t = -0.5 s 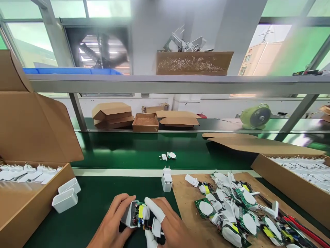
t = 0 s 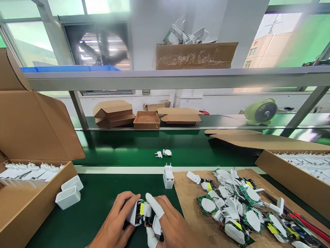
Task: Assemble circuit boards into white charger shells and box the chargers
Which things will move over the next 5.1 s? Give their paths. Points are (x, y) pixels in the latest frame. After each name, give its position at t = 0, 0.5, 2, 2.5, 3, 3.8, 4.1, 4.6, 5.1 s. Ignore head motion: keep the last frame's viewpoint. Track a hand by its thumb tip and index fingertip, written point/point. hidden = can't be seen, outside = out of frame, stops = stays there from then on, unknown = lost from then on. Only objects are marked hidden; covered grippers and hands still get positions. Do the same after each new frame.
white charger shell: (134, 213) (135, 213) hidden hidden (145, 214) (148, 209) (147, 211) (147, 210) (145, 208)
circuit board with white plug cap: (146, 211) (145, 212) hidden hidden hidden (143, 210) (143, 209) (144, 204) (149, 201)
circuit board with white pad and plug cap: (164, 153) (164, 153) (137, 155) (165, 156) hidden hidden hidden hidden hidden
left hand: (128, 217)/(141, 197) (129, 217)/(140, 197) (146, 164)/(141, 160) (192, 155)/(187, 156) (194, 186)/(191, 178) (141, 208)/(142, 205) (140, 198)/(140, 202) (146, 196)/(147, 193) (121, 187)/(129, 180)
right hand: (161, 232)/(151, 224) (164, 236)/(153, 232) unknown

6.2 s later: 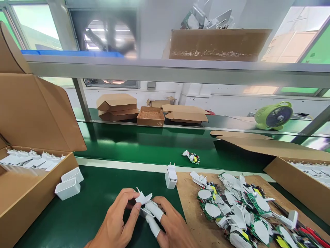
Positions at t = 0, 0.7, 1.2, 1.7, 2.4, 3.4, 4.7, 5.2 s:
white charger shell: (146, 209) (148, 210) (152, 209) (151, 206) (151, 208) (164, 179) stops
circuit board with yellow transformer and plug cap: (191, 157) (191, 157) (191, 157) (191, 157) (191, 157) (164, 160) (149, 210) (149, 210)
white charger shell: (68, 189) (68, 189) (68, 189) (68, 189) (68, 189) hidden (122, 221) (125, 205)
left hand: (137, 203)/(143, 197) (148, 223)/(142, 191) (142, 223)/(154, 199) (142, 219)/(152, 197) (142, 212)/(153, 196) (153, 159)/(152, 148) (123, 220)/(120, 219) (129, 218)/(131, 198)
right hand: (159, 222)/(144, 212) (153, 205)/(148, 202) (153, 214)/(150, 205) (155, 214)/(151, 207) (152, 221)/(153, 211) unknown

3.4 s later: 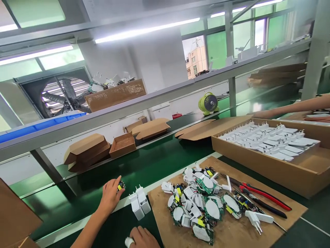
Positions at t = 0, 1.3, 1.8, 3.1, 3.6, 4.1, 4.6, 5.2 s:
circuit board with yellow transformer and plug cap: (121, 186) (94, 247) (93, 247) outside outside outside outside outside
left hand: (122, 189)/(121, 177) outside outside/(100, 247) outside/(91, 237) outside/(92, 237) outside/(92, 237) outside/(94, 238) outside/(97, 237)

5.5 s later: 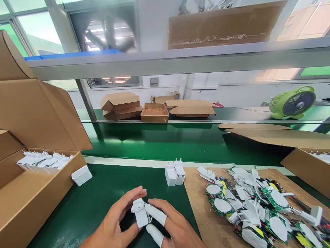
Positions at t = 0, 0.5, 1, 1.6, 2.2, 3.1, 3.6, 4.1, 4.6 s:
circuit board with yellow transformer and plug cap: (141, 211) (140, 207) (146, 206) (151, 204) (155, 202) (151, 200) (151, 200) (151, 200) hidden
white charger shell: (143, 214) (144, 216) (150, 216) (149, 214) (153, 208) (152, 209) (152, 214) (155, 206) (156, 208)
left hand: (140, 218)/(141, 191) (133, 219)/(133, 182) (145, 200)/(146, 203) (139, 203)/(146, 184) (132, 198)/(137, 184) (145, 214)/(148, 195) (149, 225)/(139, 195) (147, 219)/(152, 194) (148, 222)/(156, 201)
right hand: (158, 227)/(144, 209) (158, 231)/(144, 217) (166, 236)/(152, 222) (165, 231)/(154, 224) (169, 224)/(152, 212) (169, 225)/(152, 208) (155, 205)/(146, 210) (159, 214)/(155, 198) (157, 216)/(158, 214)

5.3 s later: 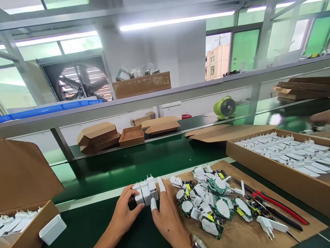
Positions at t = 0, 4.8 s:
right hand: (158, 206)/(154, 186) (206, 161)/(207, 159)

